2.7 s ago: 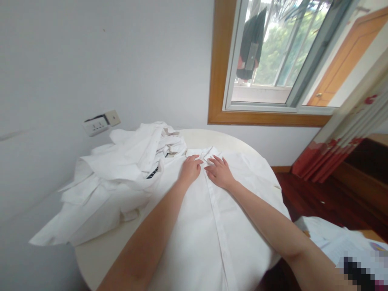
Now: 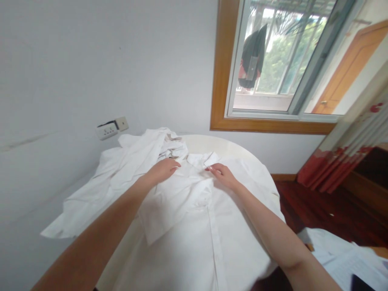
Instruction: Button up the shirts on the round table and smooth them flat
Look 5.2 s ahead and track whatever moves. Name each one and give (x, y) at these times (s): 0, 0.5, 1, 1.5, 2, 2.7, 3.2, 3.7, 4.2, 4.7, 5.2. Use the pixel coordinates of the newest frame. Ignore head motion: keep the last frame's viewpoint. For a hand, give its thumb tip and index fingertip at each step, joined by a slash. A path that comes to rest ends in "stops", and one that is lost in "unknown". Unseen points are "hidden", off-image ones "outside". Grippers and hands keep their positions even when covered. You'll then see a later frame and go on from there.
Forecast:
white collared button-up shirt: (209, 218) (205, 220) (207, 223) (204, 224) (205, 225) (204, 229) (206, 229) (203, 227) (203, 223) (202, 226) (203, 233)
left hand: (177, 166)/(181, 167) (173, 175)/(175, 171) (173, 175)/(175, 171) (173, 175)/(175, 171) (172, 175)/(175, 171) (171, 175)/(174, 171) (161, 170)/(170, 165) (162, 172)/(166, 170) (162, 174)/(168, 175) (179, 181)/(174, 172) (179, 182)/(179, 173)
right hand: (210, 169)/(205, 171) (204, 189)/(196, 182) (186, 211)/(176, 212) (224, 192)/(222, 200) (249, 193)/(245, 196) (261, 205)/(251, 196) (259, 207)/(253, 202) (224, 188)/(227, 192) (224, 187)/(227, 192) (223, 194)/(226, 189) (214, 213)/(212, 206)

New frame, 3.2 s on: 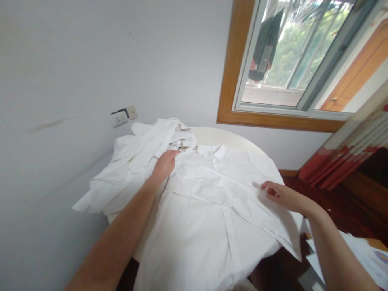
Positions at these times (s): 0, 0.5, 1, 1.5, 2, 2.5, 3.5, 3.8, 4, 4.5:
white collared button-up shirt: (217, 212) (214, 211) (213, 207) (213, 210) (215, 215) (214, 217) stops
left hand: (174, 158)/(181, 153) (174, 160)/(177, 159) (174, 162)/(178, 163) (189, 169)/(184, 161) (189, 170)/(189, 162) (183, 167)/(185, 162) (191, 170)/(191, 163) stops
right hand: (267, 196)/(260, 191) (233, 177)/(236, 181) (233, 177)/(235, 181) (232, 183)/(235, 179) (226, 198)/(223, 192) (181, 196)/(182, 198) (178, 198)/(185, 197) (196, 195)/(199, 181) (209, 200)/(213, 184) (237, 208)/(240, 193)

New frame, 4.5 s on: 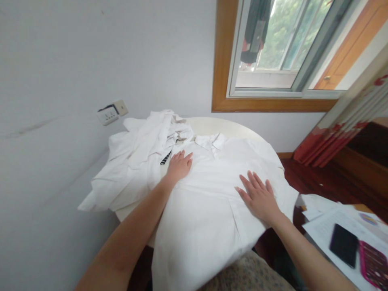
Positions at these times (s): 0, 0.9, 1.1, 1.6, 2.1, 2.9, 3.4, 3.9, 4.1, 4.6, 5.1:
white collared button-up shirt: (217, 202) (217, 202) (217, 202) (217, 202) (217, 202) (216, 197) (216, 195) (217, 194) (217, 193) (216, 194) (216, 196)
left hand: (190, 160)/(192, 154) (188, 160)/(189, 153) (187, 159)/(185, 152) (185, 158)/(181, 151) stops
right hand: (239, 191)/(241, 177) (193, 174)/(193, 163) (194, 175)/(195, 162) (202, 178)/(202, 166) (222, 185)/(221, 172) (257, 147)/(252, 143) (261, 142)/(264, 142) (267, 131)/(268, 135) (246, 128)/(248, 131) (235, 143)/(234, 143) (268, 147)/(271, 149)

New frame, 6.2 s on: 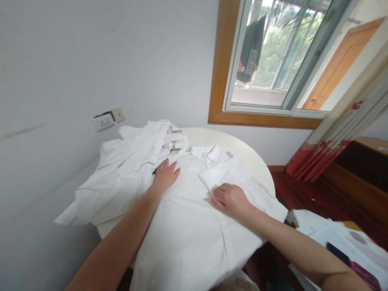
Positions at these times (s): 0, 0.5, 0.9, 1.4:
right hand: (214, 196)/(218, 198) (241, 168)/(246, 170) (241, 166)/(243, 168) (211, 185)/(216, 189)

